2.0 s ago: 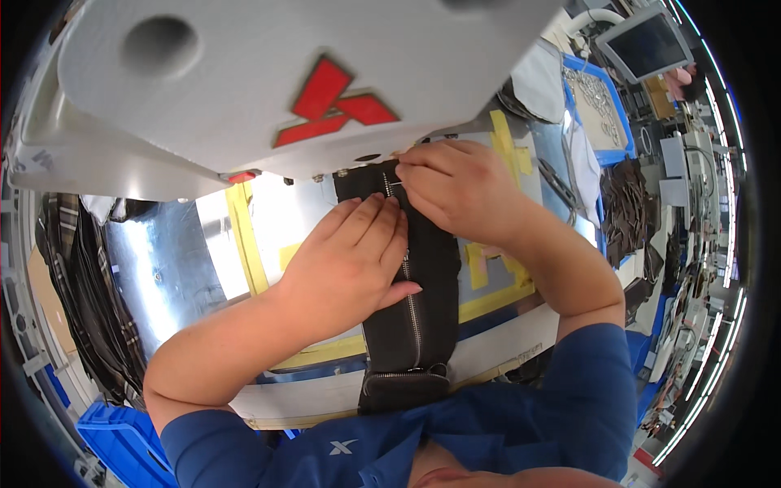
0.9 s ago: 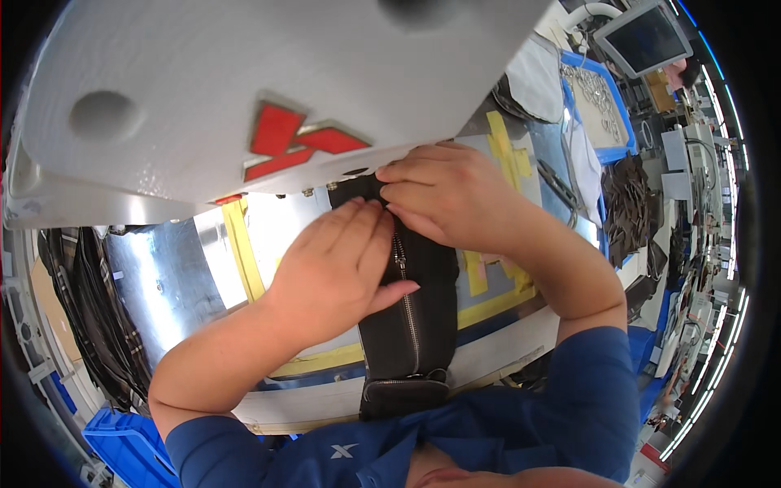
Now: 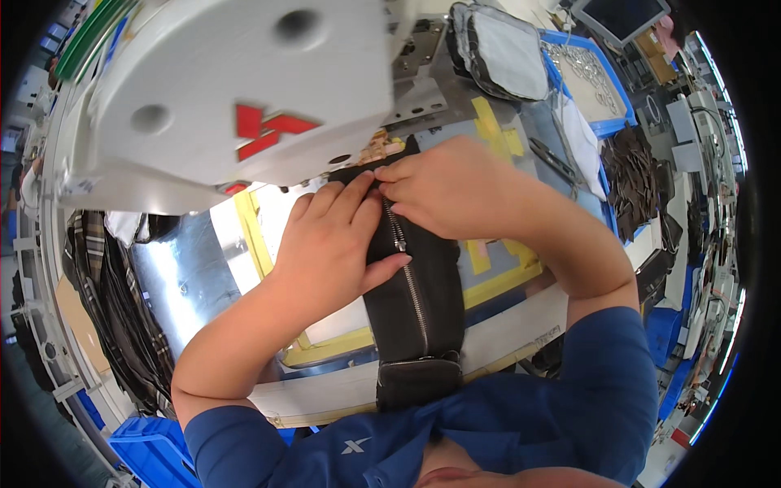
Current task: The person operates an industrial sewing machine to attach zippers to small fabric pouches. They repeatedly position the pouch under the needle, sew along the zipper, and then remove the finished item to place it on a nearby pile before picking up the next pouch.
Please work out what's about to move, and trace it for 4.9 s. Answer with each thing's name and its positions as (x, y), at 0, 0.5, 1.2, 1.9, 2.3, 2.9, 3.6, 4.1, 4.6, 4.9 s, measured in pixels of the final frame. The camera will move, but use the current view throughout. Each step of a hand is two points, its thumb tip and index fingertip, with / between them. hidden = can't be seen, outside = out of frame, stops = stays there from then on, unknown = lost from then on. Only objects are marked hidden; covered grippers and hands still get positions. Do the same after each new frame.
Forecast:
long dark zippered fabric panel: (410, 281) (390, 281) (389, 287) (388, 271) (412, 270) (414, 283) stops
metal D-ring: hidden hidden hidden hidden hidden (400, 204) (383, 185) hidden hidden hidden
left hand: (393, 262)/(374, 194) (388, 261)/(350, 198) (387, 265)/(347, 201) (371, 263)/(340, 194) (400, 270)/(375, 200) (404, 271)/(384, 205) (402, 268)/(381, 195) (403, 269)/(383, 195) (401, 267)/(380, 189) (398, 264)/(379, 189)
right hand: (403, 209)/(399, 194) (379, 195)/(381, 190) (382, 205)/(379, 200) (576, 67)/(578, 69) (581, 80)/(583, 78) (408, 196)/(408, 186) (401, 187)/(391, 179) (391, 171)/(395, 165) (393, 158)/(396, 156) (410, 195)/(397, 175)

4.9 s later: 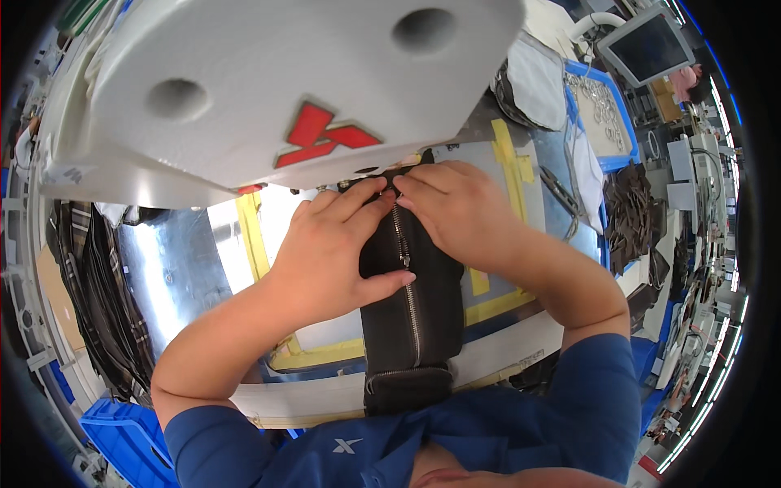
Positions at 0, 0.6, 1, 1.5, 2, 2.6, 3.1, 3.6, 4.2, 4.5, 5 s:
long dark zippered fabric panel: (411, 293) (407, 287) (378, 287) (381, 286) (379, 292) (382, 312) stops
left hand: (397, 276)/(387, 198) (392, 266)/(381, 196) (372, 250)/(352, 189) (372, 248)/(353, 191) (380, 261)/(352, 186) (389, 297)/(343, 190) (391, 293)/(342, 187) (391, 289)/(345, 184) (392, 288)/(342, 181) (391, 287)/(343, 180) (387, 284)/(345, 181)
right hand: (417, 208)/(407, 186) (413, 201)/(405, 188) (383, 198)/(377, 188) (384, 203)/(380, 192) (371, 223)/(371, 180) (367, 270)/(373, 182) (366, 263)/(373, 178) (367, 260)/(374, 176) stops

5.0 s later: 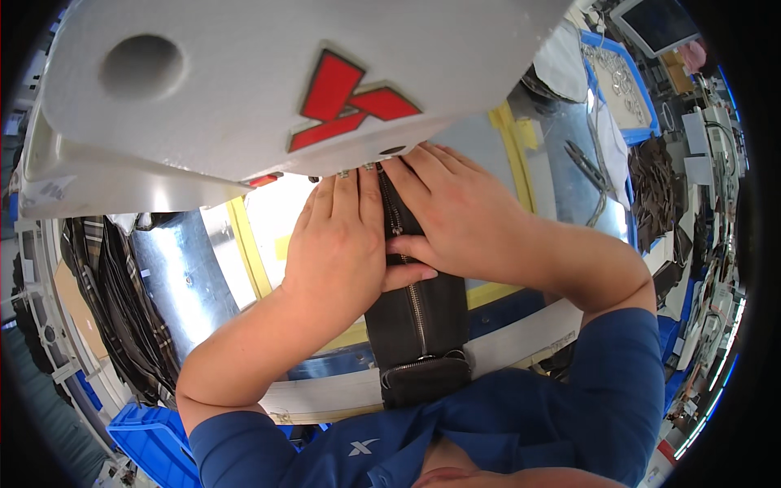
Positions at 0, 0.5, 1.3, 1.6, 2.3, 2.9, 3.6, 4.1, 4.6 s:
long dark zippered fabric panel: (415, 295) (414, 295) (400, 266) (406, 272) (420, 285) stops
small zip pouch with white backing: (559, 63) (559, 63) (559, 63) (543, 39) (457, 262) (407, 280) (412, 294) (410, 297) (396, 268)
left hand: (416, 270)/(365, 164) (418, 276)/(364, 164) (397, 285)/(346, 179) (393, 246)/(368, 187) (411, 301)/(381, 283) (363, 245)/(362, 229) (373, 271)/(369, 254) (360, 244)/(359, 243) (347, 207)/(336, 208)
right hand: (395, 244)/(393, 156) (394, 243)/(392, 157) (492, 115)/(492, 100) (554, 63)/(548, 45) (502, 260)/(499, 251) (421, 238)/(412, 224) (425, 259)/(419, 255) (408, 238)/(415, 229) (394, 199)/(407, 194)

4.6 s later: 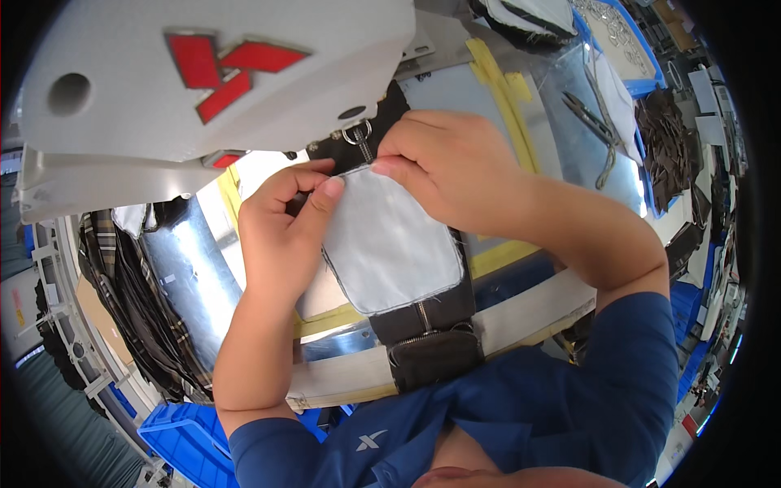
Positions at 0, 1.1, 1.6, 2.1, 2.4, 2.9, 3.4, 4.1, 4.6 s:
small zip pouch with white backing: (390, 239) (358, 191) (357, 194) (375, 187) (385, 187) (393, 182) (400, 183) (398, 182) (394, 173)
left hand: (337, 182)/(328, 186) (310, 141)/(309, 120) (315, 140)/(310, 123) (320, 140)/(313, 121) (321, 142)/(316, 121) (320, 143)/(313, 119) (323, 142)/(315, 120) (357, 237)/(343, 176) (360, 236)/(409, 169)
right hand: (380, 168)/(395, 162) (369, 109)/(379, 102) (368, 109)/(379, 103) (372, 105)/(387, 98) (379, 103)/(394, 94) (387, 101)/(402, 95) (393, 102)/(407, 94) (398, 96)/(410, 94) (389, 101)/(406, 94)

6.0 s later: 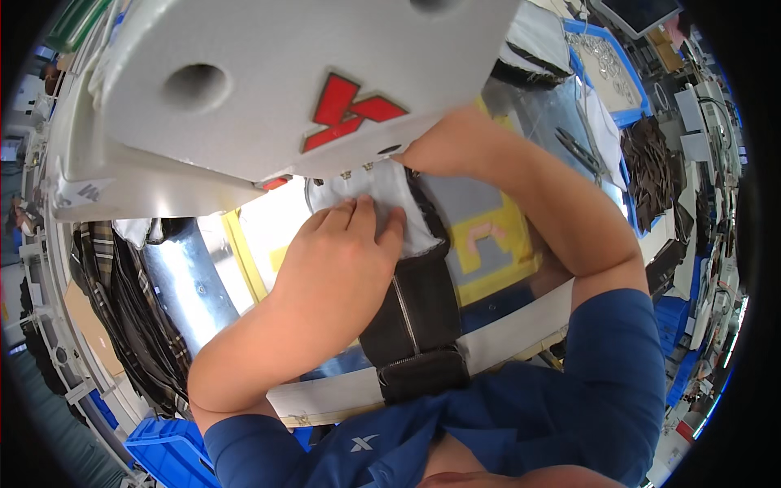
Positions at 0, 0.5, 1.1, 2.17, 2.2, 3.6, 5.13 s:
long dark zippered fabric panel: (405, 283) (405, 283) (438, 288) (655, 347) (657, 353) (608, 313) hidden
small zip pouch with white backing: (378, 205) (383, 201) (386, 200) (682, 211) (687, 222) hidden hidden
left hand: (368, 259)/(385, 215) (374, 260)/(400, 215) (409, 346)/(432, 307) (400, 390)/(422, 383) (418, 387)/(442, 381) (451, 300)/(459, 288) (166, 262)/(157, 259)
right hand: (391, 135)/(397, 132) (400, 127)/(407, 126) (404, 137)/(411, 134) (697, 216)/(694, 208) (703, 230)/(700, 224) (613, 323)/(592, 327) (516, 281)/(517, 266)

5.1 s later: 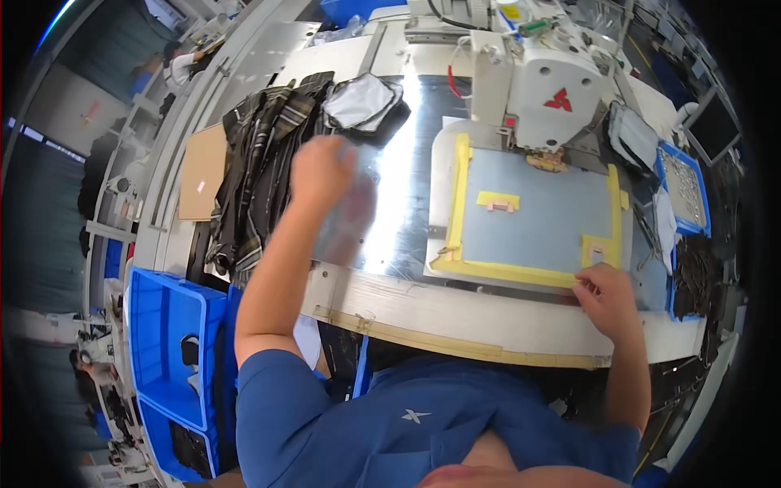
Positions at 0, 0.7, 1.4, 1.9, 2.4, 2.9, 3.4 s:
dark zippered panel with plaid lining: (250, 171) (242, 175) (539, 228) (569, 216) (563, 230) (552, 239) (543, 232)
left hand: (352, 152)/(343, 147) (212, 159)/(210, 153) (484, 202)/(486, 177) (536, 218)/(540, 203) (531, 264)/(541, 240) (508, 258)/(523, 245) (503, 268)/(528, 268)
right hand: (578, 293)/(582, 282) (557, 279)/(569, 279) (524, 265)/(513, 228) (555, 198)/(552, 161) (561, 222)/(552, 203) (546, 251)/(544, 234) (547, 248)/(544, 227)

